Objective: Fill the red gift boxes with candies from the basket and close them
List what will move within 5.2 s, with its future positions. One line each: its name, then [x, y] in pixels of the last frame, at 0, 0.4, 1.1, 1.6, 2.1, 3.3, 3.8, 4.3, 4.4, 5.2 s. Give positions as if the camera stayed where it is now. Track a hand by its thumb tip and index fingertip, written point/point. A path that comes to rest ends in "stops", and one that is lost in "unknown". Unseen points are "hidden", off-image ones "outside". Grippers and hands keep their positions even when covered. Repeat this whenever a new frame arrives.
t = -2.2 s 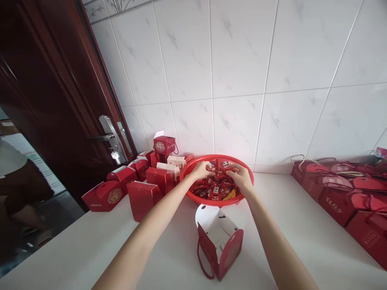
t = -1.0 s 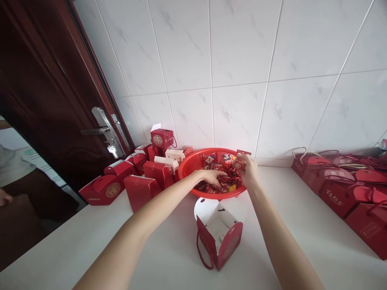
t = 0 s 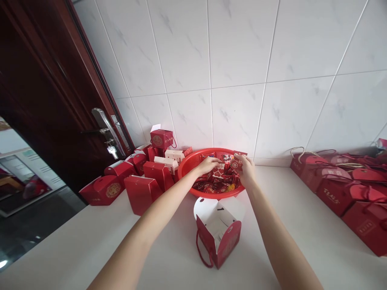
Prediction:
large red patterned candy packet: [238, 162] [238, 162] [238, 163] [237, 162] [236, 162] [235, 163] [232, 165] stops
left hand: [219, 165]/[224, 165] [215, 162]/[217, 161] [216, 187]/[219, 176] [211, 172]/[217, 172] [211, 160]/[218, 160] [217, 171]/[218, 171] [220, 158]/[219, 158] [219, 161]/[221, 159] [214, 161]/[216, 160] [225, 192]/[231, 187]
right hand: [233, 154]/[237, 157] [232, 153]/[237, 157] [233, 155]/[237, 158] [233, 154]/[235, 158] [232, 155]/[235, 158] [231, 156]/[232, 159] [226, 157]/[228, 158] [225, 159]/[226, 160] [226, 159]/[227, 160] [228, 158]/[230, 161]

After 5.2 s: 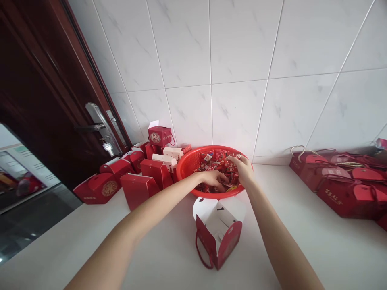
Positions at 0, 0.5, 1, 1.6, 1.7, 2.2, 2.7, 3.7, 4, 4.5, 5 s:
left hand: [224, 191]/[230, 186] [225, 177]/[222, 185] [221, 165]/[221, 167] [218, 158]/[220, 158] [217, 165]/[220, 167] [212, 180]/[216, 175] [219, 159]/[217, 152] [217, 195]/[219, 194] [214, 195]/[214, 195] [211, 197]/[213, 196] [200, 198]/[202, 193]

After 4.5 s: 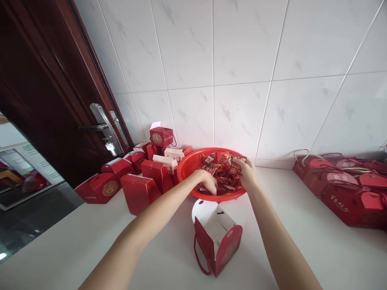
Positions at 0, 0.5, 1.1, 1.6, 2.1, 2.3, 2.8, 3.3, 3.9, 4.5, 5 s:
left hand: [211, 200]/[213, 199] [201, 201]/[203, 195] [197, 191]/[201, 187] [205, 176]/[208, 166] [206, 170]/[205, 173] [198, 175]/[205, 175] [197, 189]/[202, 189] [199, 205]/[202, 195] [201, 200]/[204, 194] [206, 198]/[211, 192] [208, 185]/[221, 177]

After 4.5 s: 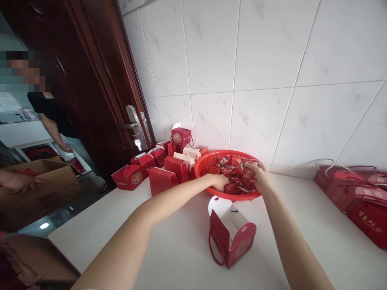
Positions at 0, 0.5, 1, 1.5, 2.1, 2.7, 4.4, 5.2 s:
large red patterned candy packet: [250, 170] [254, 170] [261, 174] [257, 175] [255, 177] [252, 177] [265, 174] [266, 174]
left hand: [220, 196]/[225, 192] [223, 184]/[235, 178] [229, 174]/[229, 158] [233, 173]/[229, 163] [231, 174]/[230, 164] [221, 170]/[229, 168] [220, 191]/[220, 187] [217, 187]/[220, 187]
right hand: [243, 163]/[246, 162] [248, 162]/[251, 161] [253, 164]/[257, 163] [248, 167]/[249, 166] [247, 168]/[248, 165] [243, 169]/[244, 166] [255, 165]/[258, 164] [256, 165]/[257, 164]

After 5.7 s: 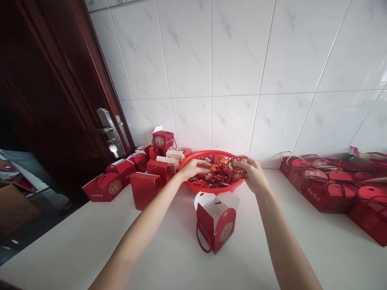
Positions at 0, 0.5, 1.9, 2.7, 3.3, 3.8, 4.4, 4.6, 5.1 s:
large red patterned candy packet: [240, 168] [240, 169] [234, 172] [234, 171] [236, 173] stops
small red candies with white label: [209, 170] [216, 178] [223, 176] [219, 170] [218, 169] [218, 167] [215, 170] [215, 170] [216, 185]
left hand: [209, 172]/[211, 166] [213, 182]/[215, 175] [222, 182]/[228, 174] [221, 176]/[225, 172] [218, 171]/[216, 174] [220, 174]/[221, 176] [219, 176]/[207, 189] [218, 176]/[208, 189] [217, 190]/[201, 195]
right hand: [232, 161]/[234, 160] [231, 163]/[232, 162] [225, 169]/[224, 167] [225, 166]/[225, 166] [224, 168]/[227, 168] [224, 164]/[229, 166] [222, 167]/[226, 169] stops

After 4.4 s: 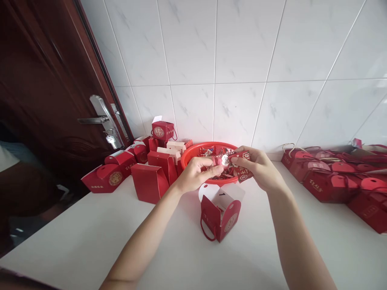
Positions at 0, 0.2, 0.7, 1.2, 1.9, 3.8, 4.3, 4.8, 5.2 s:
open red gift box with rope handle: [221, 212] [221, 212] [221, 212] [221, 212] [221, 212] [226, 222] [224, 223] [220, 219] [219, 219]
large red patterned candy packet: [242, 165] [243, 165] [244, 165] [240, 165] [221, 152] [229, 192] [227, 209] [222, 217] [218, 218]
small red candies with white label: [223, 160] [222, 161] [223, 176] [223, 209] [223, 209] [223, 209] [223, 209] hidden hidden
left hand: [226, 167]/[213, 180] [225, 168]/[214, 180] [223, 181]/[205, 187] [222, 185]/[217, 188] unknown
right hand: [229, 157]/[232, 160] [229, 159]/[230, 161] [231, 159]/[232, 160] [231, 154]/[232, 157] [226, 156]/[223, 157] [234, 189]/[225, 190] [232, 203]/[222, 207] [236, 201]/[230, 211] [226, 215]/[223, 220]

